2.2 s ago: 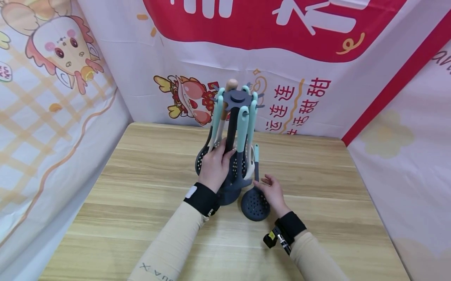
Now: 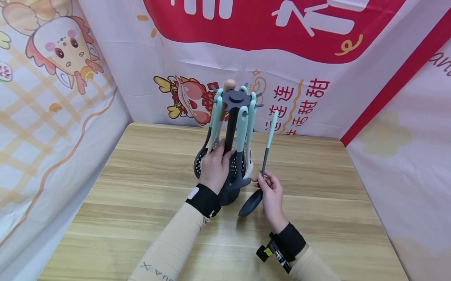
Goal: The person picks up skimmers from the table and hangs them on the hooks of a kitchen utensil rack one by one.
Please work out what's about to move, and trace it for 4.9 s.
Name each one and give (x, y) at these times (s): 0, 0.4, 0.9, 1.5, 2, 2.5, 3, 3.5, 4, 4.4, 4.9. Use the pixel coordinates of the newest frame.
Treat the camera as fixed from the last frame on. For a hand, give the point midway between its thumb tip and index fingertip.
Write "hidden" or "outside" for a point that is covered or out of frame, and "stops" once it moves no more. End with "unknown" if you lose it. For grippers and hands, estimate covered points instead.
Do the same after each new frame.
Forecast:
dark gray skimmer with mint handle: (265, 160) (266, 159) (270, 161) (263, 165) (254, 166) (254, 163) (254, 164) (254, 163) (251, 162) stops
right hand: (256, 173) (256, 174) (257, 178) (251, 180) (248, 181) (247, 181) (246, 183) (246, 184) (244, 184) (243, 183) (241, 181)

